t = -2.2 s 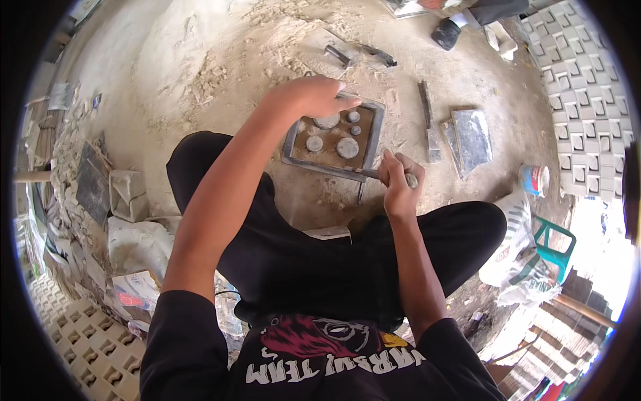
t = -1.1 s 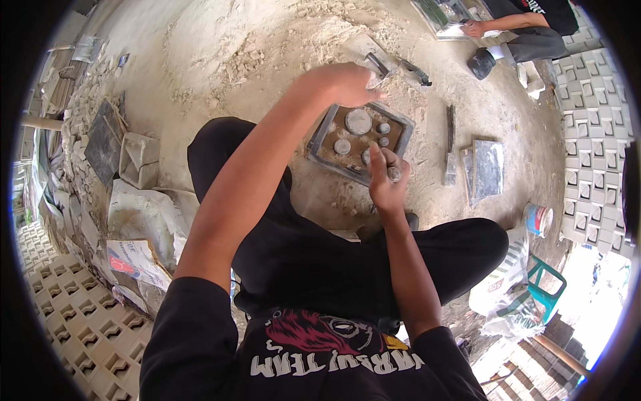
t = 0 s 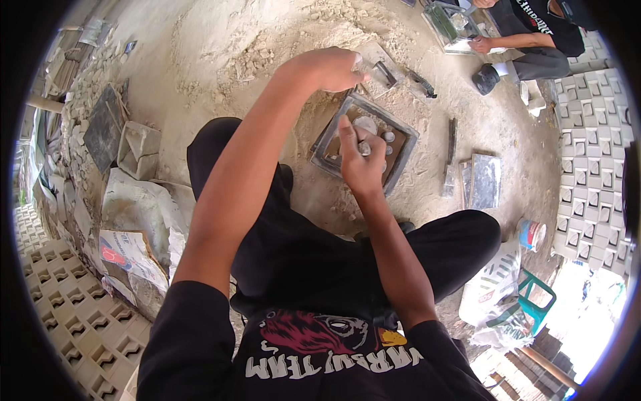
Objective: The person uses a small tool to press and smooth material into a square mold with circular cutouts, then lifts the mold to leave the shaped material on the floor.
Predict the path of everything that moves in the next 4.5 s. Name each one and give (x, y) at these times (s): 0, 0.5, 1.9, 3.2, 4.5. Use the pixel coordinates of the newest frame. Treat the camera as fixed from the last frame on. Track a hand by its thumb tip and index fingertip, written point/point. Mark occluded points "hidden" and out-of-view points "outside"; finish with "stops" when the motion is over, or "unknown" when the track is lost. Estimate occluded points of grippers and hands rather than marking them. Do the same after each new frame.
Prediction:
metal hand tamper: (364, 147) (355, 146) (345, 148) (397, 165) (410, 167)
left hand: (367, 79)/(353, 64) (364, 76)/(359, 69) (323, 90)/(327, 123) (329, 100)/(335, 129) (344, 105)/(335, 117)
right hand: (343, 125)/(348, 155) (336, 125)/(337, 149) (334, 129)/(332, 146) (381, 138)/(385, 168) (401, 141)/(395, 167)

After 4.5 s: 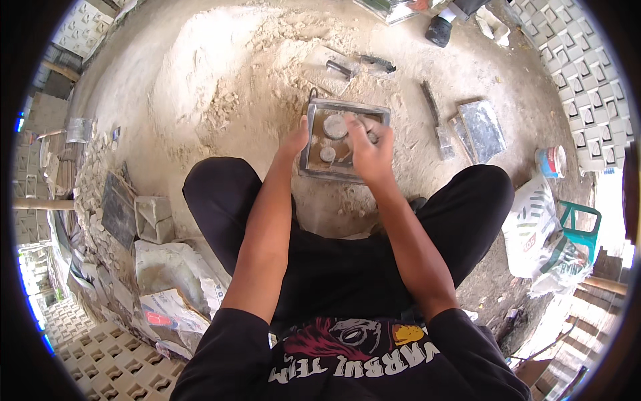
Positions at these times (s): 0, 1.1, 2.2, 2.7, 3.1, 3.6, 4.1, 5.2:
metal hand tamper: (369, 138) (353, 150) (382, 152) (397, 164) (374, 142) (348, 123) (336, 124) (362, 117)
left hand: (306, 114)/(307, 128) (305, 124)/(297, 137) (301, 121)/(301, 137) (302, 113)/(298, 131) (302, 115)/(298, 133) (310, 99)/(293, 102) (294, 73)/(275, 75) (317, 66)/(308, 67)
right hand: (349, 119)/(355, 145) (328, 129)/(335, 156) (358, 138)/(377, 161) (376, 146)/(381, 168) (357, 124)/(358, 145) (327, 107)/(335, 126) (318, 89)/(335, 114) (351, 100)/(365, 121)

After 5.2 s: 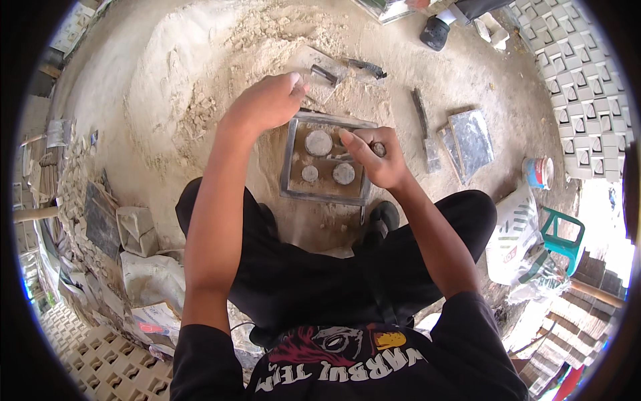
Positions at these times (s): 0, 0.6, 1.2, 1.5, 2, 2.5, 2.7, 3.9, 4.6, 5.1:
metal hand tamper: (352, 155) (380, 163) (366, 165) (354, 151) (352, 139) (360, 134) (358, 136) (358, 146) (371, 142) (370, 143)
left hand: (305, 90)/(295, 86) (316, 116)/(305, 104) (318, 119)/(300, 107) (313, 123)/(295, 109) (309, 122)/(289, 108) (314, 120)/(295, 103) (310, 123)/(291, 106) (312, 124)/(291, 109) (309, 128)/(289, 111) (315, 130)/(296, 113)
right hand: (342, 136)/(355, 158) (363, 145)/(371, 167) (365, 130)/(363, 155) (364, 102)/(357, 130) (357, 90)/(354, 122) (363, 92)/(367, 125) (368, 97)/(373, 129) (355, 115)/(365, 141) (382, 103)/(385, 132) (373, 102)/(377, 128)

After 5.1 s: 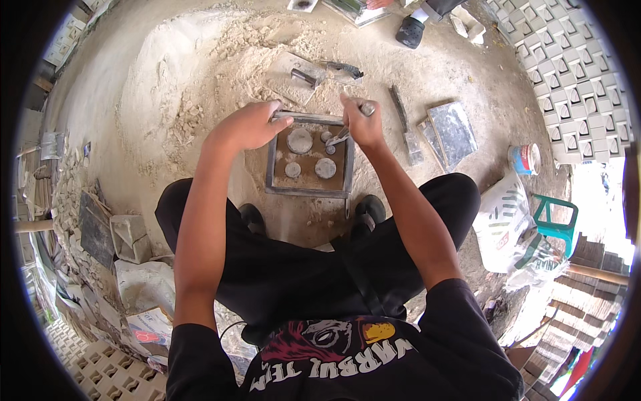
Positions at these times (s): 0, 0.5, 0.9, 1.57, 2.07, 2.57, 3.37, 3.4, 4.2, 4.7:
metal hand tamper: (345, 132) (351, 138) (356, 140) (355, 158) (354, 170) (349, 170) (331, 171) (326, 173) (321, 171) (321, 157)
left hand: (291, 122)/(275, 110) (294, 122)/(277, 115) (296, 120)/(280, 106) (303, 135)/(290, 120) (325, 124)/(309, 106) (304, 151)/(293, 136) (280, 124)/(267, 108) (280, 120)/(268, 104) (274, 114)/(260, 107) (283, 120)/(270, 105)
right hand: (345, 94)/(351, 117) (365, 96)/(361, 120) (379, 96)/(370, 129) (373, 129)/(366, 157) (370, 147)/(364, 170) (366, 144)/(358, 172) (345, 147)/(340, 173) (343, 149)/(338, 172) (332, 146)/(326, 167) (334, 125)/(327, 155)

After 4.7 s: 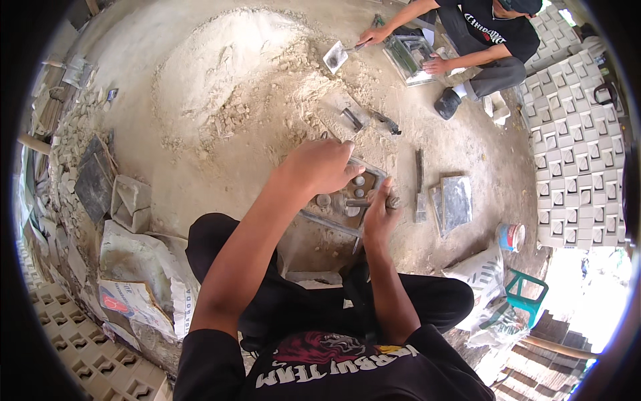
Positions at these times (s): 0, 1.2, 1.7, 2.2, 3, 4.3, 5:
metal hand tamper: (366, 203) (366, 196) (372, 180) (379, 152) (399, 167) (385, 172) (390, 164)
left hand: (357, 168)/(344, 147) (360, 164)/(345, 143) (360, 163)/(344, 143) (359, 156)/(340, 138) (377, 160)/(359, 142) (374, 145)/(360, 124) (320, 174)/(307, 158)
right hand: (385, 181)/(371, 202) (375, 175)/(368, 191) (389, 159)/(380, 177) (370, 130)/(367, 153) (393, 150)/(387, 162) (379, 156)/(375, 162) (384, 147)/(379, 165)

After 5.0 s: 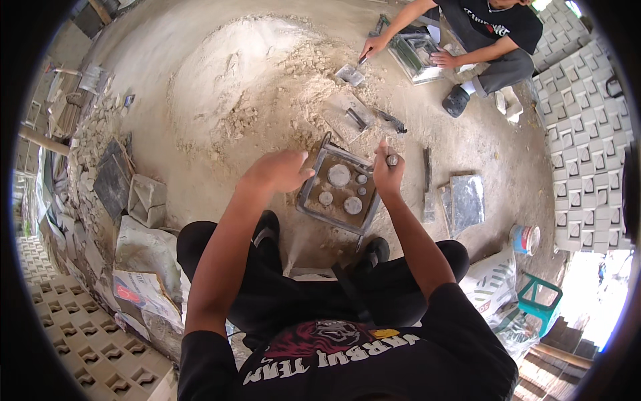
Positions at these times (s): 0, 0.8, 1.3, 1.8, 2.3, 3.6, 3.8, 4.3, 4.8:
metal hand tamper: (389, 161) (367, 150) (343, 145) (352, 148) (345, 145) (378, 151) (383, 161) (400, 166) (402, 168)
left hand: (314, 170)/(303, 156) (308, 115)/(298, 111) (312, 129)/(303, 124) (320, 137)/(312, 127) (317, 128)/(310, 118) (319, 140)/(317, 127) (329, 147)/(326, 137) (325, 156)/(315, 145) (332, 160)/(322, 149)
right hand: (382, 144)/(378, 162) (373, 127)/(371, 146) (339, 125)/(339, 142) (347, 135)/(347, 148) (336, 136)/(341, 143) (370, 136)/(368, 149) (377, 142)/(377, 156) (392, 147)/(391, 163) (398, 145)/(393, 164)

